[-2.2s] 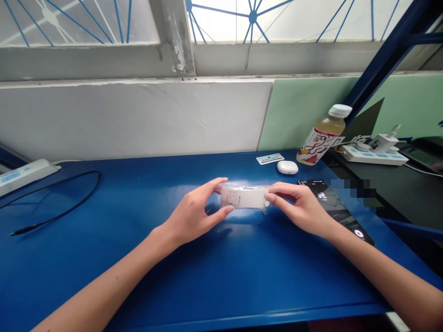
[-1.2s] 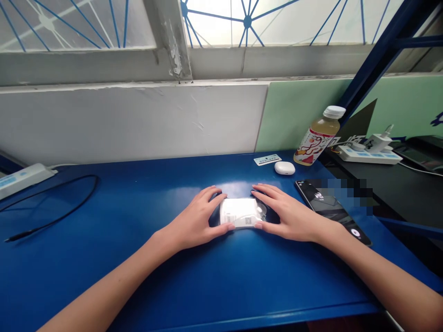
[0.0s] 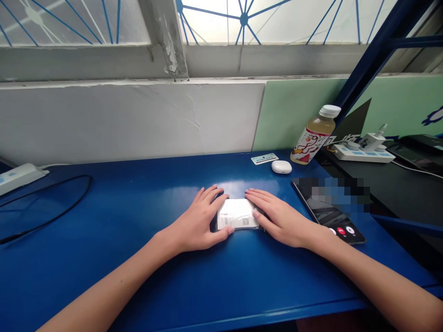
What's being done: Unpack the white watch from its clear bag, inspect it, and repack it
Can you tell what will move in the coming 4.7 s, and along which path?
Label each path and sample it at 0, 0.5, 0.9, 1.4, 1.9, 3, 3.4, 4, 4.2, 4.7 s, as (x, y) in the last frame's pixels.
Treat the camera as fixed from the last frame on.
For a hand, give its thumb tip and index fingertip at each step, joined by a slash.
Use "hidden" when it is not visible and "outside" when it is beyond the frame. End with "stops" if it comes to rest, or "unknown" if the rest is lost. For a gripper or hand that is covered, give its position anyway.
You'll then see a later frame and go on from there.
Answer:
left hand: (233, 230)/(231, 199) (232, 231)/(233, 203) (233, 231)/(233, 203) (234, 232)/(233, 202) (233, 232)/(233, 201) (232, 222)/(229, 200) (234, 224)/(232, 198) (232, 222)/(230, 199) (232, 223)/(229, 200) (230, 220)/(229, 198)
right hand: (252, 214)/(243, 197) (255, 213)/(241, 197) (259, 211)/(240, 196) (260, 210)/(242, 195) (262, 209)/(242, 195) (256, 216)/(247, 201) (254, 215)/(249, 208) (256, 218)/(248, 203) (258, 217)/(252, 207) (260, 209)/(250, 202)

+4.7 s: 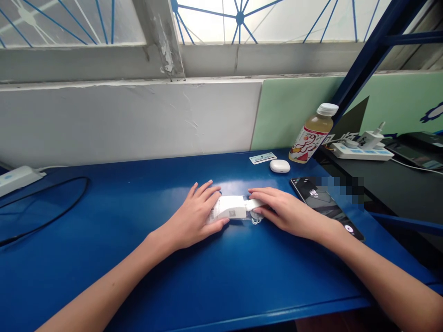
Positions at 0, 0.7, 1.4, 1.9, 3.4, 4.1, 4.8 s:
clear plastic bag with white card: (231, 208) (226, 198) (233, 210) stops
white wristwatch: (253, 205) (273, 166) (247, 195) (224, 189) (228, 188) (225, 189) (225, 191)
left hand: (228, 220)/(226, 198) (222, 213)/(219, 191) (236, 212)/(243, 205) (238, 199)/(249, 215) (228, 194)/(243, 209) (235, 199)/(244, 218) (236, 201)/(243, 217)
right hand: (257, 209)/(247, 202) (290, 166)/(280, 163) (236, 207)/(244, 192) (215, 161)/(193, 169) (222, 154)/(221, 169) (212, 172)/(199, 164) (209, 182)/(197, 169)

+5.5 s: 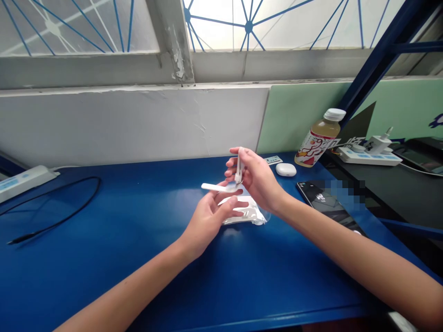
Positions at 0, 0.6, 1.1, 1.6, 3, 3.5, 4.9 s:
white wristwatch: (237, 177) (232, 194) (238, 191) (236, 189) (246, 202) (255, 196) (258, 207)
left hand: (242, 196)/(240, 189) (247, 211)/(254, 218) (250, 207)/(260, 215) (243, 201)/(256, 210) (231, 208)/(241, 198) (245, 221)/(244, 192) (235, 220)/(241, 202)
right hand: (240, 148)/(233, 153) (222, 173)/(212, 177) (226, 166)/(212, 171) (230, 171)/(214, 166) (256, 212)/(245, 197) (268, 202)/(259, 194) (268, 210)/(261, 202)

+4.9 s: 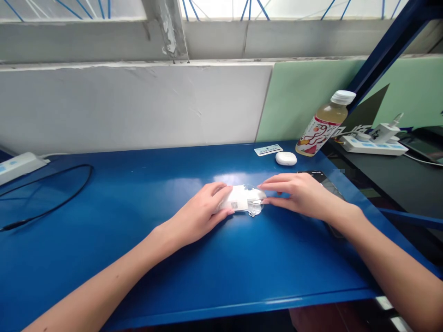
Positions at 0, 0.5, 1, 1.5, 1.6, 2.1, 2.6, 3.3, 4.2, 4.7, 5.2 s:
clear plastic bag with white card: (237, 199) (237, 199) (237, 200) (238, 201) (238, 201) (238, 200) (238, 201) (239, 202) (240, 202) (243, 202) (245, 193)
left hand: (230, 209)/(236, 191) (230, 210)/(235, 190) (233, 210)/(238, 192) (238, 222)/(239, 190) (239, 222)/(239, 190) (240, 222)/(239, 190) (239, 221)/(239, 191) (236, 216)/(239, 191) (236, 214)/(239, 191) (236, 214)/(245, 192) (233, 207)/(242, 182)
right hand: (265, 199)/(258, 191) (269, 195)/(254, 188) (259, 206)/(243, 176) (271, 188)/(258, 182) (270, 190)/(257, 184) (253, 206)/(244, 195) (253, 208)/(243, 199) (253, 209)/(245, 206) (254, 207)/(245, 204) (262, 195)/(243, 187) (265, 187)/(254, 183)

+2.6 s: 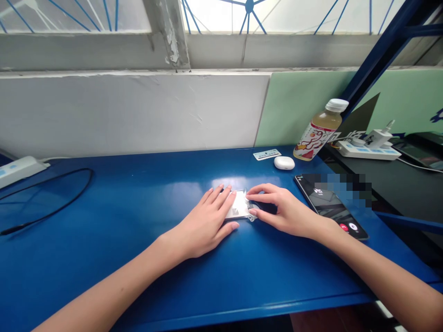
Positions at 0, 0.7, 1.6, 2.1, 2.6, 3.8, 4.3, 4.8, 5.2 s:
clear plastic bag with white card: (238, 205) (238, 206) (239, 205) (241, 205) (243, 197) (250, 216) (249, 215) (247, 213) (246, 212)
left hand: (239, 225)/(239, 195) (236, 220)/(238, 195) (236, 218)/(239, 195) (236, 217)/(244, 196) (233, 210)/(242, 186) (219, 195)/(223, 195) (229, 208)/(231, 204) (240, 238)/(234, 188) (239, 236)/(235, 187)
right hand: (252, 211)/(243, 203) (252, 213)/(245, 210) (253, 210)/(244, 207) (261, 198)/(243, 190) (265, 191)/(253, 187) (256, 192)/(259, 199) (260, 237)/(247, 191) (261, 237)/(249, 186) (262, 237)/(252, 183)

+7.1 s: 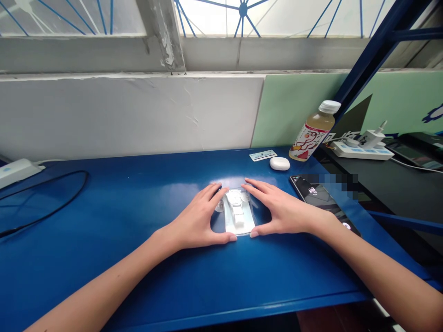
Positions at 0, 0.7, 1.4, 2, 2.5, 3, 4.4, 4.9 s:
clear plastic bag with white card: (238, 213) (239, 215) (235, 207) (234, 207) (236, 204) (236, 197) (236, 206) (235, 207)
left hand: (236, 241)/(229, 189) (236, 244)/(230, 189) (230, 221)/(223, 188) unknown
right hand: (253, 239)/(242, 185) (254, 240)/(242, 188) (254, 212)/(247, 189) (252, 224)/(245, 192) (255, 225)/(245, 191) (253, 191)/(251, 186) (253, 224)/(244, 186) (249, 226)/(243, 190)

